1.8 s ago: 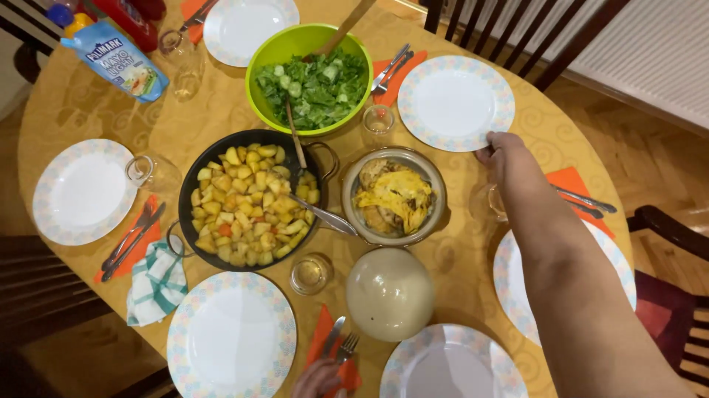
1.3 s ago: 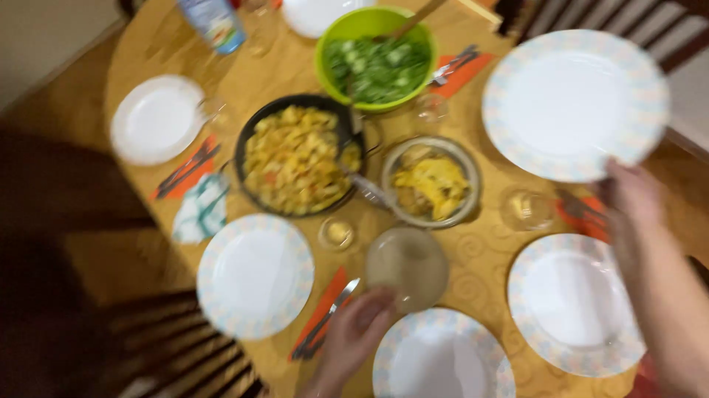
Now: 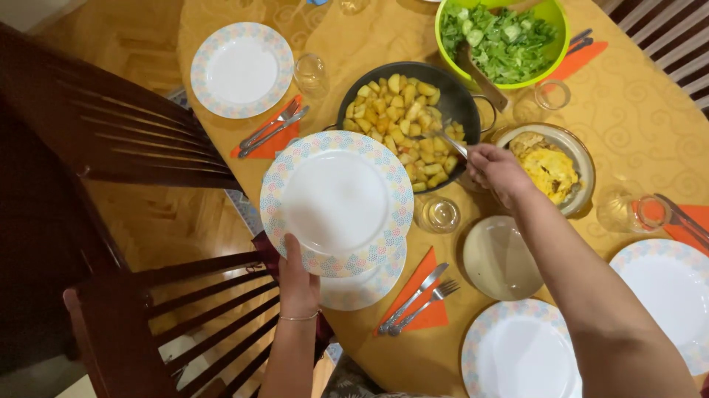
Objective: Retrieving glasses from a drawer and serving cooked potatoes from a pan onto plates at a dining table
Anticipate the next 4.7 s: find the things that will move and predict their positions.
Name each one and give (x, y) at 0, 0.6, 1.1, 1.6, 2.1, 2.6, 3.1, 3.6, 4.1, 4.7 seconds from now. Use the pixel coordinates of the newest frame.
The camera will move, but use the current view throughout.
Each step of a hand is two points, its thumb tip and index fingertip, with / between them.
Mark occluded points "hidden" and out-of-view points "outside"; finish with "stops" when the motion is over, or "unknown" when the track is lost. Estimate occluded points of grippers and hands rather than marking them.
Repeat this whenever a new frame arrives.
white plate with pastel patterned rim: (337, 203) (365, 156) (377, 163) (334, 178) (313, 192) (304, 190) (318, 179) (370, 157) (373, 159) (377, 160)
metal serving spoon: (449, 142) (425, 149) (426, 160) (469, 122) (449, 121) (440, 130) (447, 138) (424, 149) (431, 146) (424, 166)
left hand: (286, 232)/(296, 228) (338, 208)/(311, 189) (321, 185)/(329, 184) (285, 209)/(295, 206) (261, 230)/(275, 214) (283, 229)/(268, 209) (273, 210)/(287, 206) (322, 186)/(328, 174) stops
right hand: (471, 154)/(463, 152) (469, 179)/(458, 169) (478, 202)/(457, 187) (496, 159)/(483, 139) (472, 136)/(463, 125) (470, 133)/(460, 127) (484, 155)/(472, 146) (460, 174)/(447, 158) (497, 193)/(465, 171) (502, 204)/(460, 182)

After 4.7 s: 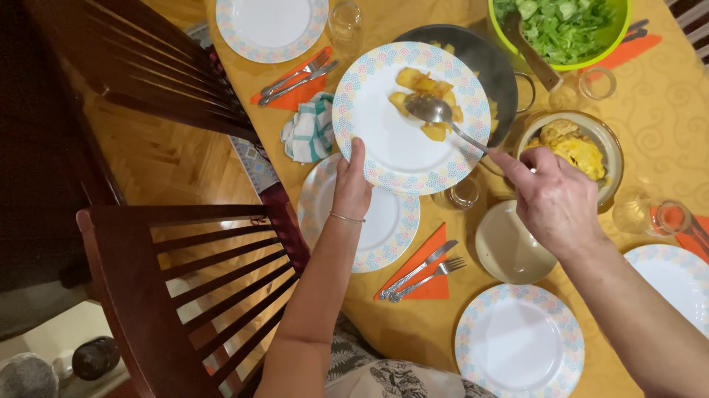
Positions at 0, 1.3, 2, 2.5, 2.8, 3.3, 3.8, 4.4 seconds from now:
white plate with pastel patterned rim: (411, 118) (403, 110) (395, 113) (336, 123) (331, 132) (334, 134) (334, 138) (350, 130)
metal serving spoon: (459, 132) (467, 130) (440, 143) (521, 107) (513, 125) (493, 114) (480, 99) (487, 113)
left hand: (355, 139)/(357, 130) (348, 132)/(347, 125) (335, 140)/(345, 135) (288, 147)/(298, 147) (278, 165)/(290, 154) (280, 168)/(290, 158) (280, 170)/(293, 160) (305, 152)/(316, 148)
right hand: (534, 180)/(496, 151) (527, 173)/(501, 148) (506, 183)/(482, 170) (547, 158)/(535, 133) (542, 153)/(537, 148) (521, 129)/(512, 121) (499, 109)/(492, 100) (519, 137)/(510, 124)

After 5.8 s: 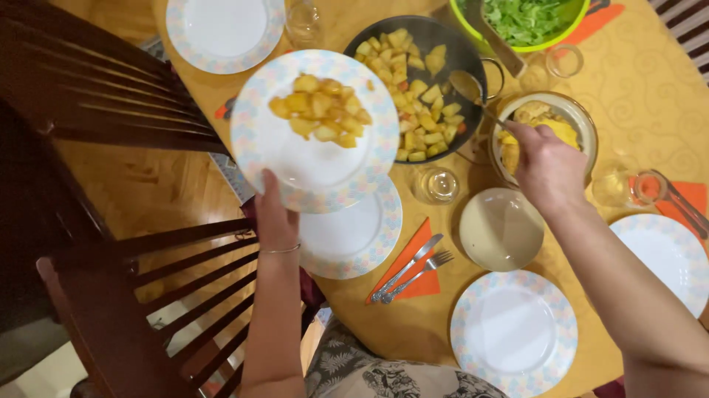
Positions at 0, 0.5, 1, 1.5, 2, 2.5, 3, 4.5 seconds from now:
white plate with pastel patterned rim: (315, 130) (296, 143) (301, 143) (320, 131) (353, 123) (353, 121) (310, 134) (370, 126)
metal serving spoon: (485, 108) (469, 118) (441, 100) (461, 101) (416, 115) (405, 140) (475, 111) (432, 113)
left hand: (267, 175)/(279, 166) (242, 189)/(253, 173) (248, 184)/(260, 173) (274, 170)/(281, 158) (322, 190)/(299, 156) (300, 170)/(307, 162) (262, 173)/(271, 170) (327, 197)/(310, 161)
right hand: (530, 147)/(507, 124) (502, 142)/(493, 132) (470, 113)/(460, 104) (501, 131)/(487, 119) (483, 160)/(456, 138) (476, 178)/(446, 164) (504, 142)/(498, 128) (494, 152)/(473, 135)

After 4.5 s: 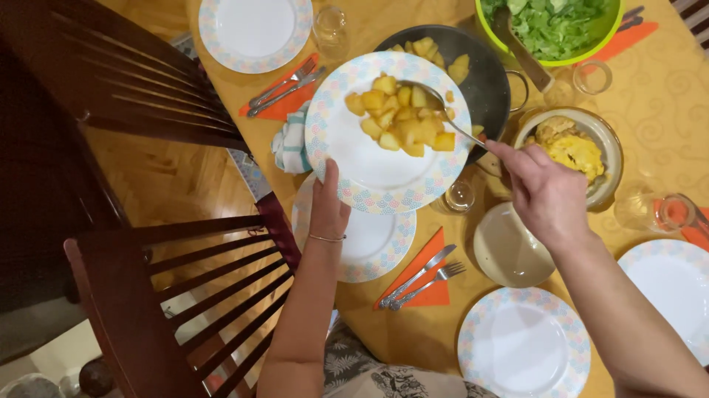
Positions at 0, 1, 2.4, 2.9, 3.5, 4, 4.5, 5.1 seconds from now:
white plate with pastel patterned rim: (388, 132) (370, 128) (295, 144) (302, 143) (312, 139) (313, 141) (329, 131) (374, 125)
metal serving spoon: (452, 122) (419, 175) (478, 103) (491, 108) (478, 120) (462, 117) (487, 121) (458, 126)
left hand: (341, 199)/(327, 162) (318, 160)/(323, 160) (246, 189)/(256, 168) (253, 186)/(262, 166) (261, 182)/(272, 163) (262, 183)/(273, 167) (279, 165)/(291, 157) (322, 157)/(329, 158)
right hand: (513, 163)/(492, 145) (509, 217)/(469, 195) (509, 150)/(497, 122) (528, 150)/(512, 129) (512, 139)/(503, 129) (494, 134)/(484, 124) (528, 151)/(519, 138) (502, 157)/(488, 141)

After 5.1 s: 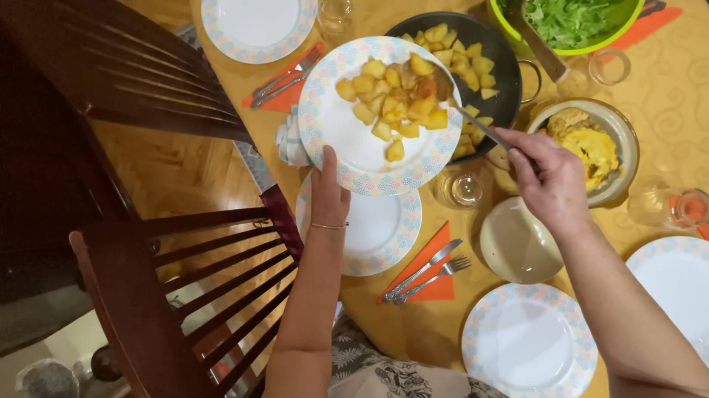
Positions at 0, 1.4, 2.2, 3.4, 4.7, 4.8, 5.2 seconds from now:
white plate with pastel patterned rim: (380, 115) (352, 131) (683, 238) outside (679, 108) stops
white plate with pastel patterned rim: (677, 295) (677, 295) (677, 295) (677, 295) (677, 295) (677, 295) (693, 299)
left hand: (326, 148)/(333, 149) (309, 161)/(314, 146) (582, 226)/(558, 221) (469, 305)/(479, 294) (592, 332)/(591, 315) (617, 320)/(606, 296) (630, 284)/(605, 272)
right hand: (513, 149)/(498, 133) (509, 132)/(523, 132) (697, 327)/outside outside outside/(708, 360) (697, 386)/(686, 383) outside

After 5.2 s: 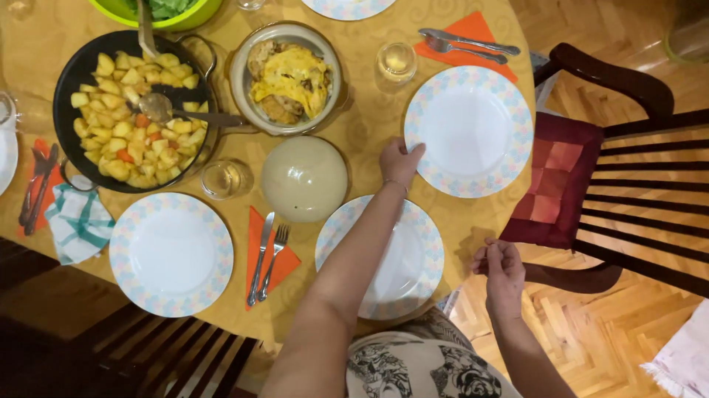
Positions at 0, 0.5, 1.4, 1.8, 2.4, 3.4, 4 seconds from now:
metal serving spoon: (191, 115) (191, 115) (184, 122) (192, 100) (169, 123) (188, 115) (94, 127)
white plate with pastel patterned rim: (469, 130) (447, 186) outside outside outside outside (3, 203)
left hand: (429, 150)/(414, 152) (381, 190)/(385, 194) outside outside outside outside outside/(31, 231)
right hand: (495, 246)/(489, 242) (539, 231)/(525, 246) (189, 136)/(205, 129) (220, 105)/(190, 100) (165, 116)/(165, 122) (195, 122)/(197, 116) (103, 127)/(71, 130)

